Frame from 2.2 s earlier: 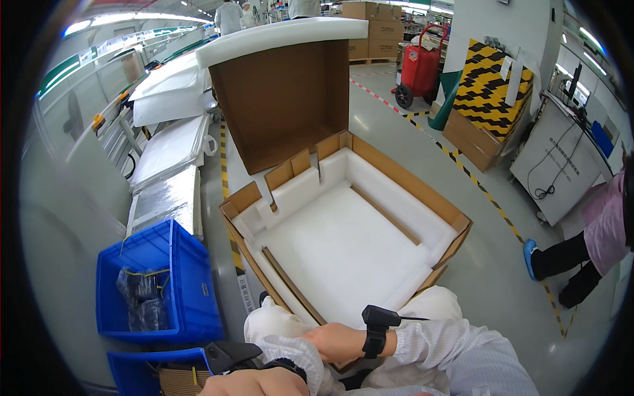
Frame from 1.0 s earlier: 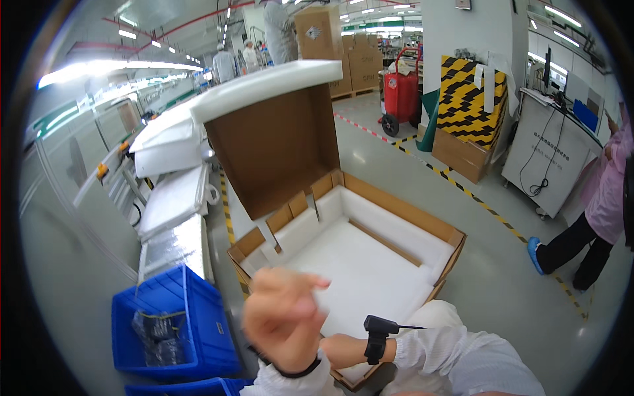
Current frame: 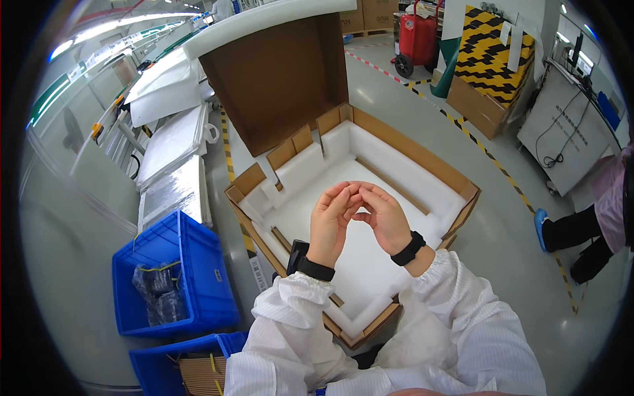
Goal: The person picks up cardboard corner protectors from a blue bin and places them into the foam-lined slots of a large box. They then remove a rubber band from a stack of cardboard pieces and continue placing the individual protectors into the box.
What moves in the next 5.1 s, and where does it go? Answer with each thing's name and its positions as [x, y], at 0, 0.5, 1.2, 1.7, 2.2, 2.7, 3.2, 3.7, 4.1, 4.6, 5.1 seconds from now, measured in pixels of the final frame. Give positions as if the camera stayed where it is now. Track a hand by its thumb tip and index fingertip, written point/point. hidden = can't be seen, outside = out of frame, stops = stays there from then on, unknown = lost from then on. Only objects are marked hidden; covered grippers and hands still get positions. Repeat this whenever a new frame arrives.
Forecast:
left hand: [343, 192]/[346, 185] [346, 192]/[349, 184] [351, 194]/[353, 185] [360, 200]/[358, 186] [360, 200]/[354, 183] [357, 201]/[355, 191] [362, 204]/[359, 189] [360, 203]/[364, 202] [368, 211]/[365, 215] [364, 203]/[369, 204] [353, 198]/[353, 189]
right hand: [366, 190]/[353, 188] [367, 191]/[355, 185] [375, 188]/[358, 185] [381, 186]/[370, 186] [386, 178]/[355, 185] [382, 182]/[349, 200] [390, 177]/[352, 187] [395, 174]/[360, 183] [389, 179]/[356, 189] [377, 180]/[347, 191] [357, 190]/[340, 197]

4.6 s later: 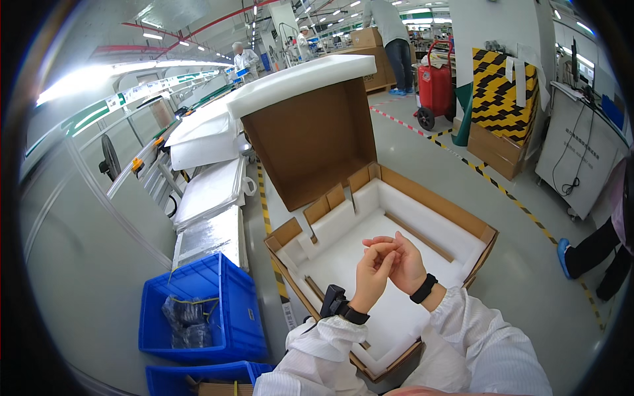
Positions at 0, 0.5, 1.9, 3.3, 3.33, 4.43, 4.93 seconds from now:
left hand: [389, 251]/[394, 252] [380, 247]/[380, 240] [378, 246]/[379, 244] [378, 247]/[387, 244] [378, 246]/[388, 243] [380, 247]/[384, 247] [380, 251]/[381, 252]
right hand: [400, 231]/[375, 241] [384, 241]/[370, 248] [382, 246]/[367, 253] [387, 245]/[371, 251] [388, 245]/[372, 251] [387, 245]/[369, 252] [383, 253]/[366, 262]

